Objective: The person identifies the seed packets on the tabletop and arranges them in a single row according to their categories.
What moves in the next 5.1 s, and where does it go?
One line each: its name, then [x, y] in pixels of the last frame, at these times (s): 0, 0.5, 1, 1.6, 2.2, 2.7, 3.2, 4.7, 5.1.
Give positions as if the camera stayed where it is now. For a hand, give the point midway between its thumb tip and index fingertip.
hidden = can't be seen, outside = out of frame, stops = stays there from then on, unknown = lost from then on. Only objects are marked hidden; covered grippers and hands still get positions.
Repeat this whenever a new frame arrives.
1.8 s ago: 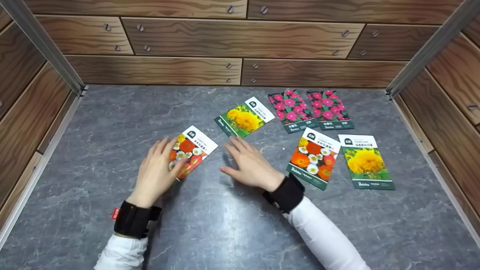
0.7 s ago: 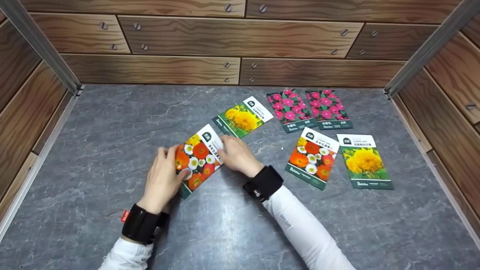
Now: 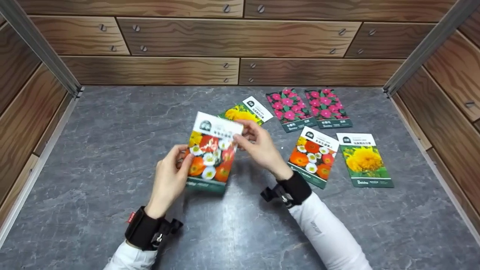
orange and white poppy seed packet: [212, 152] [211, 150] [205, 151] [210, 174] [205, 172] [178, 168] [172, 165] stops
left hand: [200, 155] [202, 153] [195, 152] [206, 178] [208, 183] [185, 179] [178, 176] [216, 169] [254, 164]
right hand: [241, 135] [239, 145] [231, 152] [230, 174] [221, 183] [196, 179] [191, 176] [261, 168] [302, 159]

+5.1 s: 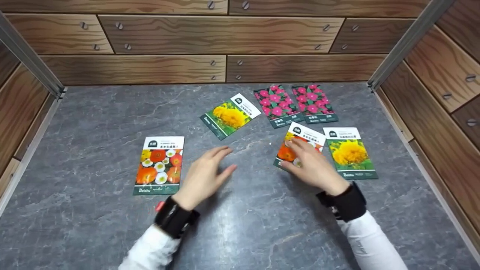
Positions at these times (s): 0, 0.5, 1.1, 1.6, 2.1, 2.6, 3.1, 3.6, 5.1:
orange and white poppy seed packet: [300, 149] [300, 151] [288, 155] [287, 157] [280, 154] [275, 143] [259, 150] [245, 152] [218, 164]
left hand: [242, 160] [271, 159] [280, 163] [274, 174] [277, 183] [265, 156] [246, 156] [232, 157] [214, 171]
right hand: [289, 154] [313, 151] [300, 164] [299, 161] [300, 152] [295, 149] [281, 155] [271, 153] [237, 165]

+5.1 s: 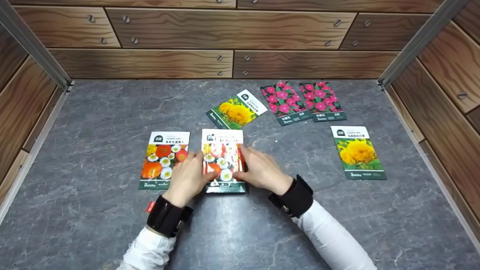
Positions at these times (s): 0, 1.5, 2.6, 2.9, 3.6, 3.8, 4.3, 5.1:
orange and white poppy seed packet: [223, 160] [212, 164] [207, 161] stops
right hand: [242, 162] [230, 175] [224, 173] [224, 172] [231, 164] [235, 160] [256, 126] [263, 116]

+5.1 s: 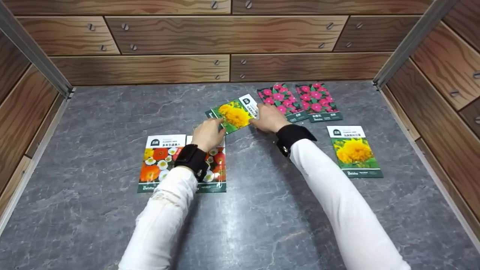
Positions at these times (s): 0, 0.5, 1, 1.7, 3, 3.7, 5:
yellow sunflower seed packet: [235, 115] [235, 109] [243, 92] [248, 123] [249, 132] [249, 135] [251, 158]
left hand: [233, 129] [234, 133] [228, 110] [230, 128] [235, 138] [236, 144] [252, 180]
right hand: [260, 118] [264, 106] [273, 93] [281, 112] [275, 133] [276, 134] [271, 155]

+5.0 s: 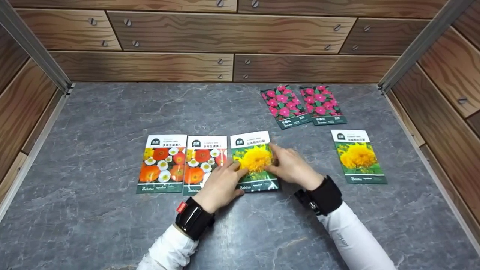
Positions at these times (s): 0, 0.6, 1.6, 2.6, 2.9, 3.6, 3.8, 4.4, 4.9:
yellow sunflower seed packet: [359, 156] [359, 156] [359, 156] [359, 156] [359, 156] [353, 156] [339, 159] [315, 161] [320, 157]
left hand: [253, 183] [253, 185] [249, 185] [256, 164] [260, 161] [282, 160] [293, 162] [310, 180] [311, 176]
right hand: [273, 158] [265, 170] [262, 171] [285, 160] [326, 158] [360, 160] [347, 161] [325, 161] [337, 150]

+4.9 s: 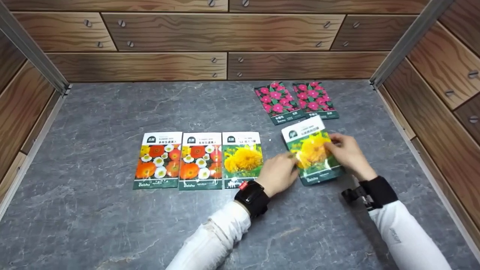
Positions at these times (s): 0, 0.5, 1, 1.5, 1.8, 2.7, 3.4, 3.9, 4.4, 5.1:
yellow sunflower seed packet: [311, 150] [307, 141] [293, 135] [290, 136] [290, 138] [287, 154] [286, 159] stops
left hand: [303, 169] [290, 141] [279, 142] [277, 146] [277, 149] [288, 178] [287, 181] [287, 181] [286, 180] [286, 165]
right hand: [329, 144] [324, 140] [315, 136] [313, 140] [315, 141] [308, 152] [302, 160] [301, 164] [300, 163] [303, 154]

